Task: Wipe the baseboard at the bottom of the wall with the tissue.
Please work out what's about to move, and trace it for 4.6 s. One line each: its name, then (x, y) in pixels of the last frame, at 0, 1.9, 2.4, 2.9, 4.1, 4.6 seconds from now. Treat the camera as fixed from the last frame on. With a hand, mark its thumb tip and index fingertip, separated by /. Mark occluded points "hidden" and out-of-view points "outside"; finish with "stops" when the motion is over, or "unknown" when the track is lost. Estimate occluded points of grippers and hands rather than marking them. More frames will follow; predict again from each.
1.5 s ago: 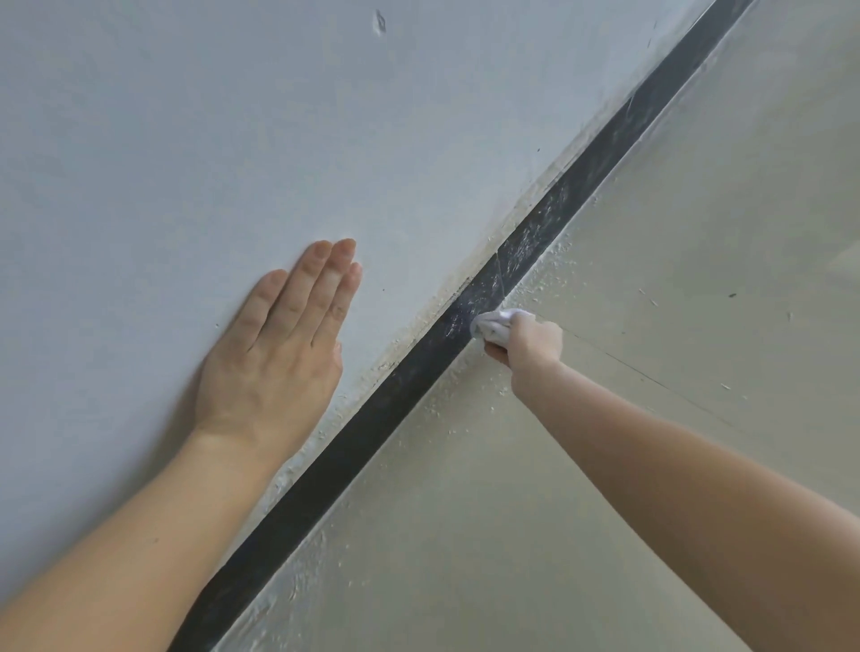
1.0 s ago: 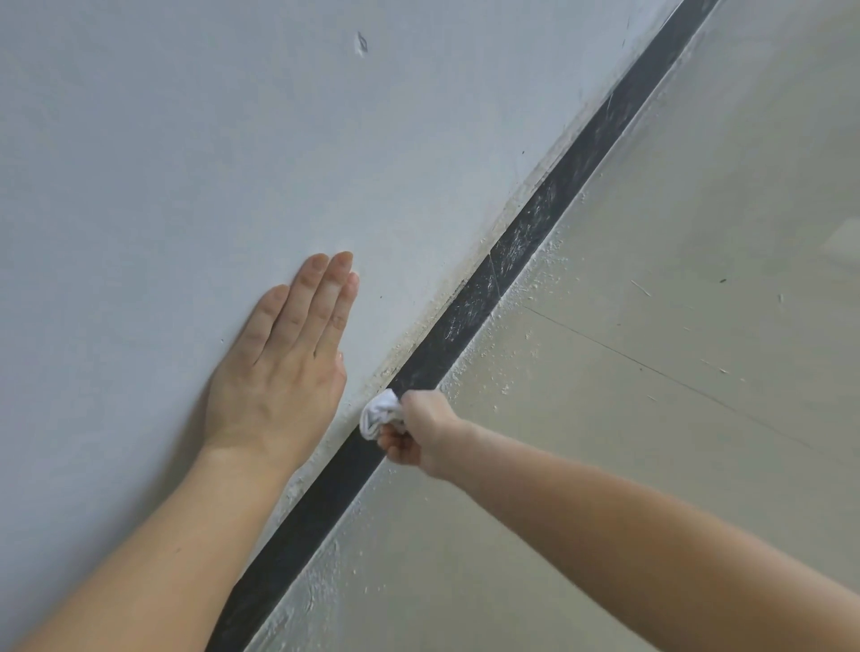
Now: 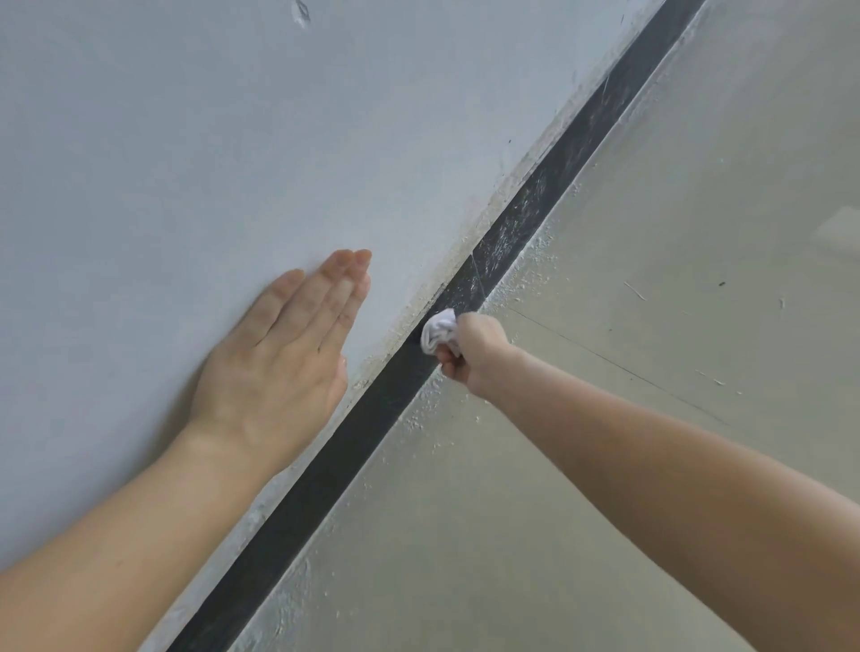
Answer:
crumpled white tissue: (439, 332) hidden (520, 241) (564, 115) (501, 262) (490, 297)
left hand: (340, 339)/(355, 253) (383, 297)/(398, 217) unknown

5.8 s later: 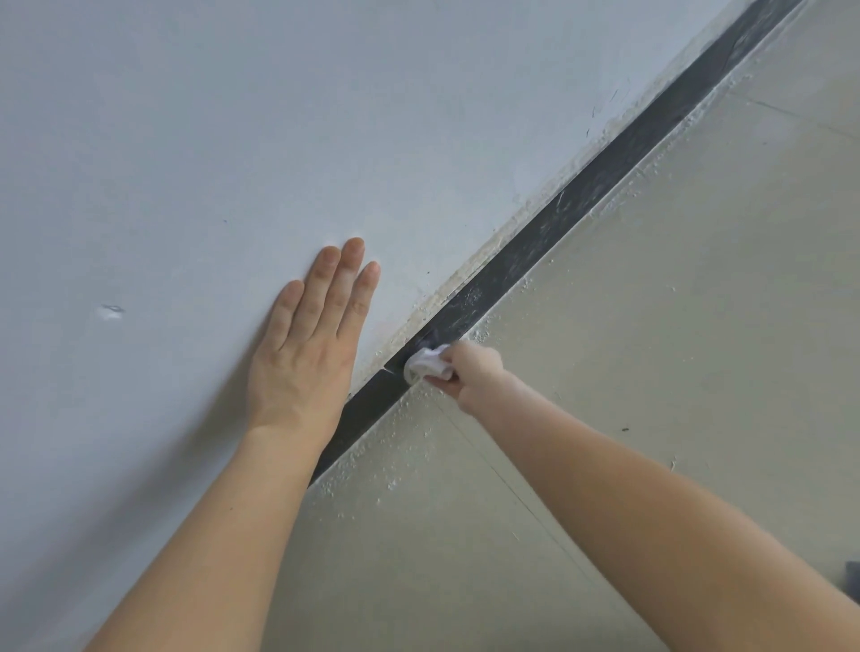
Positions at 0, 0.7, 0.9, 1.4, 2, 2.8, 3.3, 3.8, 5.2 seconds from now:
crumpled white tissue: (426, 364) (319, 468) (361, 421) (483, 341) (502, 296) (500, 279) (437, 367) (541, 265) (616, 197)
left hand: (332, 331)/(368, 264) (282, 376)/(333, 305) (261, 390)/(319, 310) (339, 341)/(375, 263) (372, 297)/(402, 213) (370, 297)/(401, 214) (369, 303)/(403, 214) (387, 290)/(412, 202) (478, 186)/(506, 113)
right hand: (438, 360)/(445, 349) (329, 477)/(325, 467) (372, 425)/(362, 412) (494, 338)/(486, 332) (513, 270)/(511, 278) (508, 282)/(498, 274) (447, 362)/(442, 363) (552, 257)/(557, 252) (630, 188)/(623, 191)

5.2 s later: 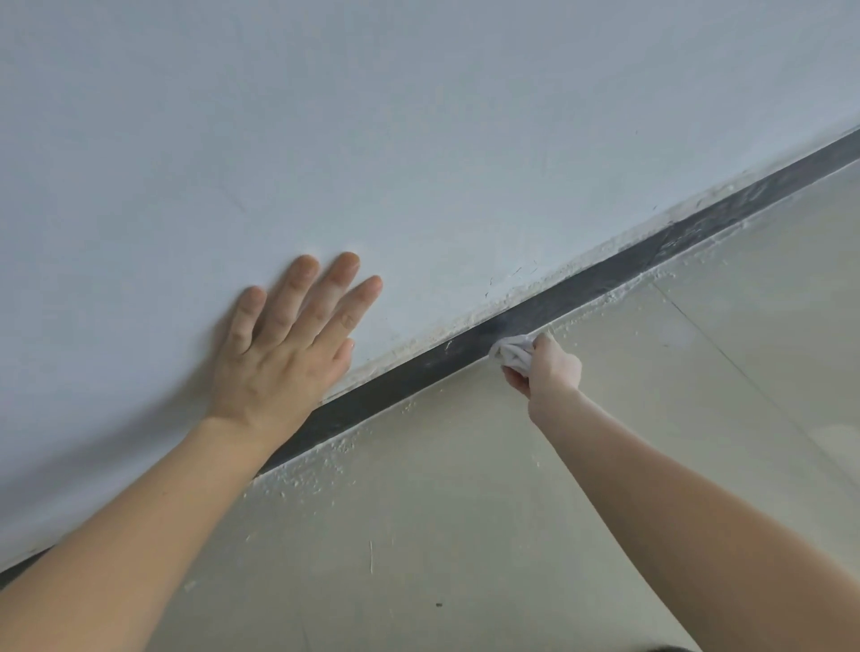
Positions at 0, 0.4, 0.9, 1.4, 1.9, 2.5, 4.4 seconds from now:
crumpled white tissue: (513, 354) (400, 392) (514, 361) (403, 400) (422, 379) (444, 406) (522, 336)
left hand: (344, 325)/(371, 278) (347, 327)/(371, 278) (347, 328)/(373, 279) (347, 327)/(373, 277) (348, 327)/(373, 278) (343, 331)/(377, 279) (490, 290)/(544, 233)
right hand: (528, 350)/(521, 350) (415, 391)/(404, 383) (527, 360)/(506, 358) (418, 393)/(416, 381) (442, 376)/(424, 372) (453, 395)/(444, 395) (541, 321)/(537, 322)

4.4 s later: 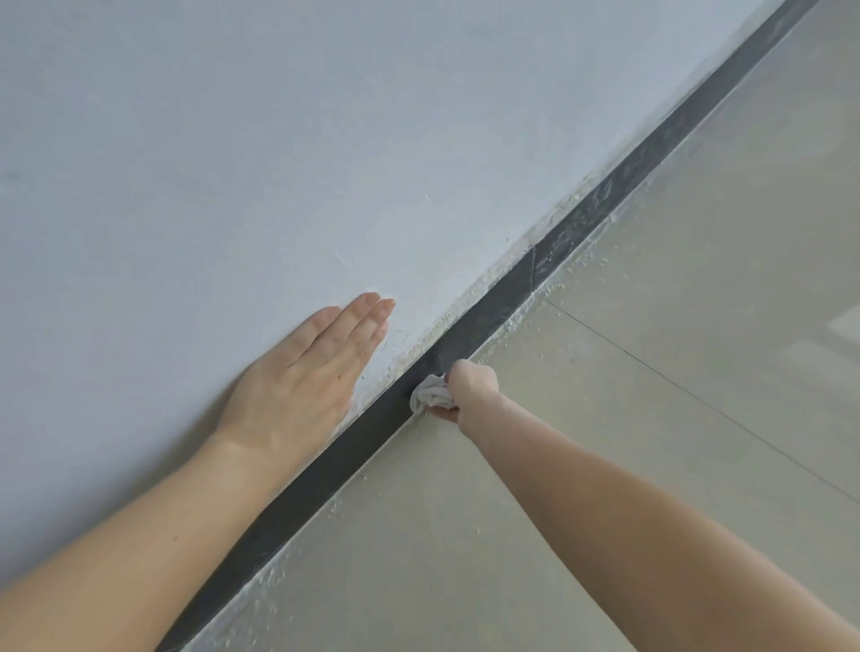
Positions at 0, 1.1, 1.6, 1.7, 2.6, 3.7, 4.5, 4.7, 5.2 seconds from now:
crumpled white tissue: (431, 394) (513, 307) (377, 431) (406, 403) (540, 274) (530, 301) (780, 109) (814, 103) (627, 233)
left hand: (354, 380)/(382, 312) (348, 372)/(377, 305) (350, 372)/(385, 313) (346, 370)/(379, 309) (485, 254)/(500, 195) (479, 257)/(495, 217) (588, 160)/(614, 96) (624, 129)/(652, 63) (619, 124)/(645, 64)
right hand: (442, 376)/(445, 373) (515, 310)/(515, 303) (378, 439)/(379, 438) (406, 412)/(408, 408) (547, 290)/(538, 276) (546, 294)/(533, 297) (786, 90)/(776, 95) (824, 87)/(817, 90) (631, 228)/(640, 221)

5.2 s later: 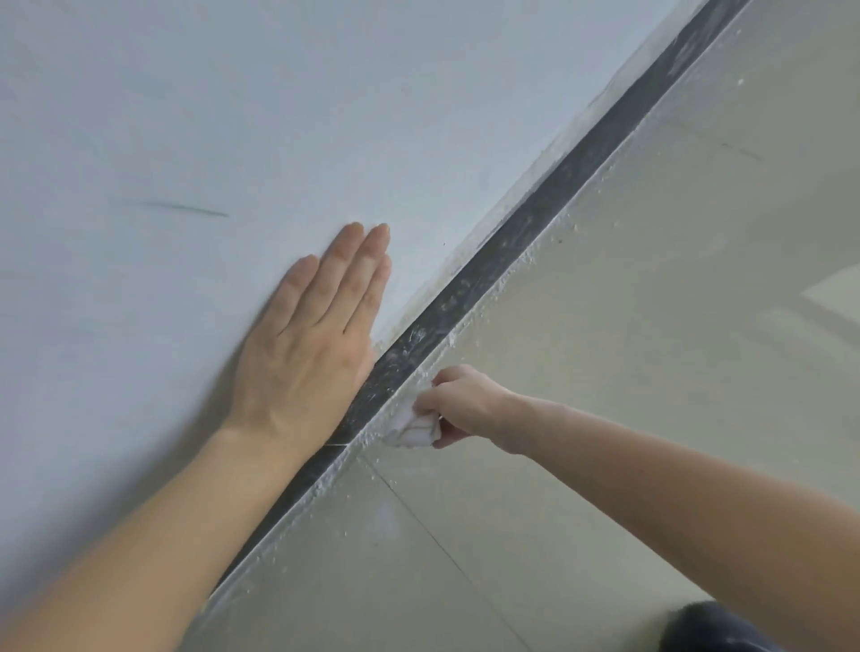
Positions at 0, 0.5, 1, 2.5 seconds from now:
crumpled white tissue: (414, 425) (334, 456) (447, 373) (449, 344)
left hand: (363, 323)/(384, 244) (317, 351)/(368, 280) (302, 348)/(358, 268) (309, 359)/(358, 266)
right hand: (428, 406)/(428, 412) (340, 454)/(331, 450) (460, 373)/(443, 379) (465, 343)/(461, 337)

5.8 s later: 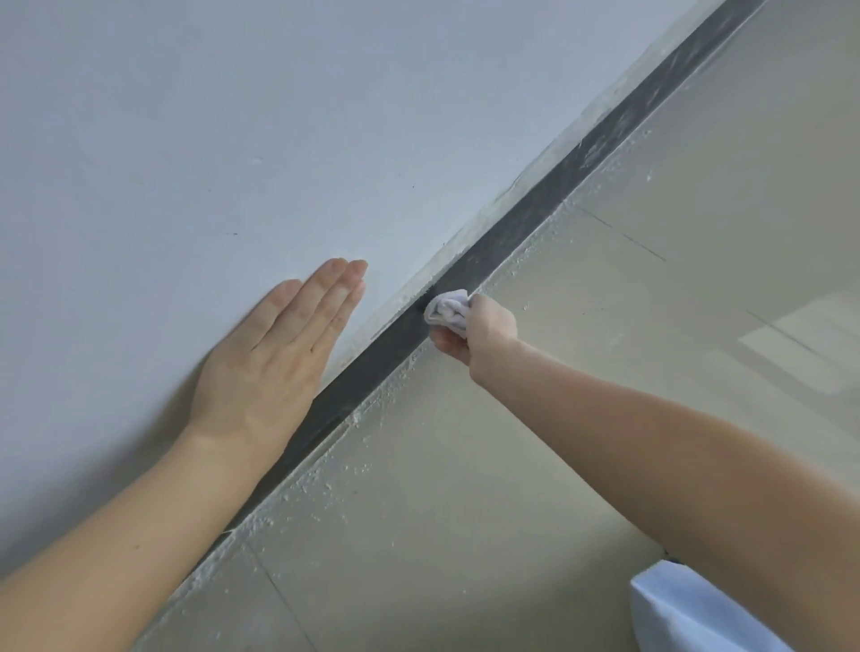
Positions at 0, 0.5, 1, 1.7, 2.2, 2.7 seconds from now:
crumpled white tissue: hidden (389, 356) (407, 382) (461, 329) (372, 383) (517, 255)
left hand: (319, 344)/(355, 277) (301, 341)/(350, 279) (288, 350)/(347, 279) (287, 345)/(346, 277) (307, 332)/(365, 272) (441, 227)/(475, 174)

